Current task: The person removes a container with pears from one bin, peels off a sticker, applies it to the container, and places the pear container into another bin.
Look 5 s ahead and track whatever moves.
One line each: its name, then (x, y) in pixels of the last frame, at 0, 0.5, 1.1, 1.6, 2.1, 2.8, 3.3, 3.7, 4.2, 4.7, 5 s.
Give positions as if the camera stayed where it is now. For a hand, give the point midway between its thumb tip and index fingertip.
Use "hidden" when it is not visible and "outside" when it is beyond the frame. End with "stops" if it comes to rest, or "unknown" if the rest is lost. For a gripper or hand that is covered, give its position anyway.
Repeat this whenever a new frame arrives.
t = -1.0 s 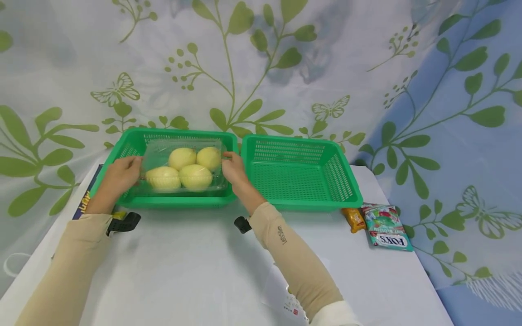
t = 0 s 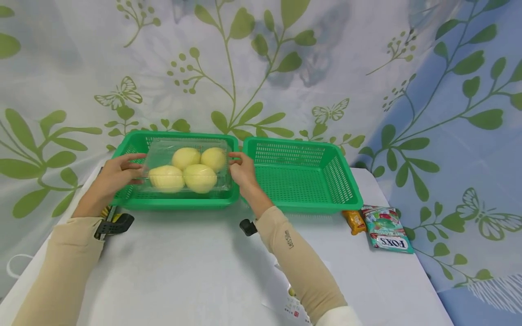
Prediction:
clear plastic container of pears: (186, 167) (189, 167) (190, 167) (193, 166) (196, 165) (203, 173) (205, 175) (206, 177) (209, 181) (209, 185) (210, 188)
left hand: (146, 161) (147, 162) (148, 161) (151, 161) (153, 159) (159, 165) (162, 167) (163, 168) (163, 173) (163, 175) (164, 178)
right hand: (233, 162) (237, 160) (239, 159) (245, 158) (249, 156) (257, 164) (260, 166) (261, 168) (264, 171) (265, 173) (269, 176)

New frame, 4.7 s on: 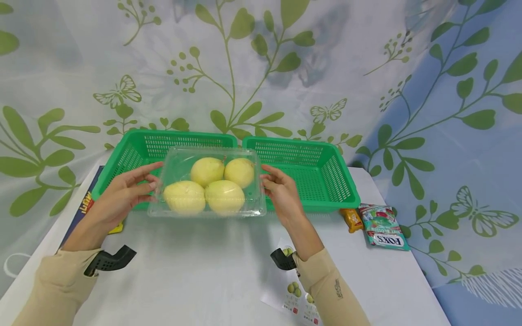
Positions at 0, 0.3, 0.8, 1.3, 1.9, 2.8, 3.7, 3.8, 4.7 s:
clear plastic container of pears: (209, 183) (211, 187) (213, 191) (214, 199) (213, 204) (219, 211) (225, 226) (225, 228) (224, 236)
left hand: (163, 173) (164, 177) (166, 181) (167, 188) (164, 192) (169, 199) (173, 213) (175, 215) (175, 223)
right hand: (265, 172) (268, 174) (271, 180) (273, 185) (272, 189) (278, 198) (284, 209) (285, 211) (281, 222)

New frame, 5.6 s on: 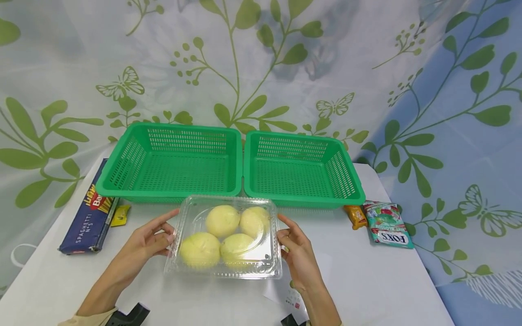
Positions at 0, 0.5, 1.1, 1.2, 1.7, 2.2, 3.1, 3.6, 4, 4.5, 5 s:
left hand: (179, 224) (178, 227) (180, 228) (181, 228) (183, 229) (183, 250) (189, 249) (190, 246) stops
right hand: (282, 224) (280, 227) (276, 230) (276, 230) (276, 230) (275, 244) (266, 252) (267, 247) stops

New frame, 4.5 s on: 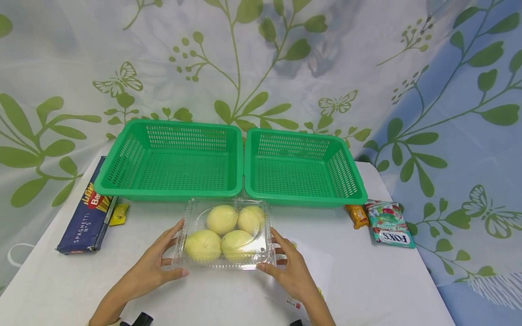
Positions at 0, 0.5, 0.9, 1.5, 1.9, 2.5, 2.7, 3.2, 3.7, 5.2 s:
right hand: (268, 247) (270, 248) (281, 243) (291, 242) unknown

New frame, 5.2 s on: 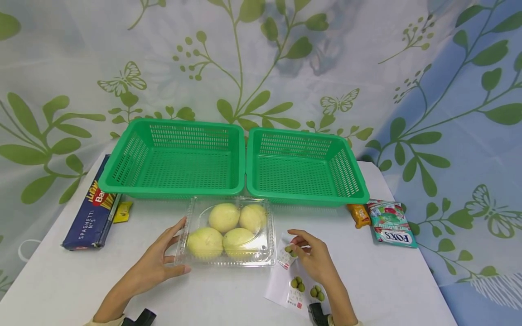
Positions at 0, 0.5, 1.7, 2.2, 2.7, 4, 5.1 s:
white sticker with pear picture: (288, 255) (289, 255) (284, 246) (268, 238) (245, 231) (232, 224) (232, 224)
left hand: (193, 243) (192, 242) (192, 240) (196, 239) (217, 245) (235, 255) (237, 252)
right hand: (293, 240) (294, 239) (290, 229) (274, 221) (248, 214) (233, 210) (230, 210)

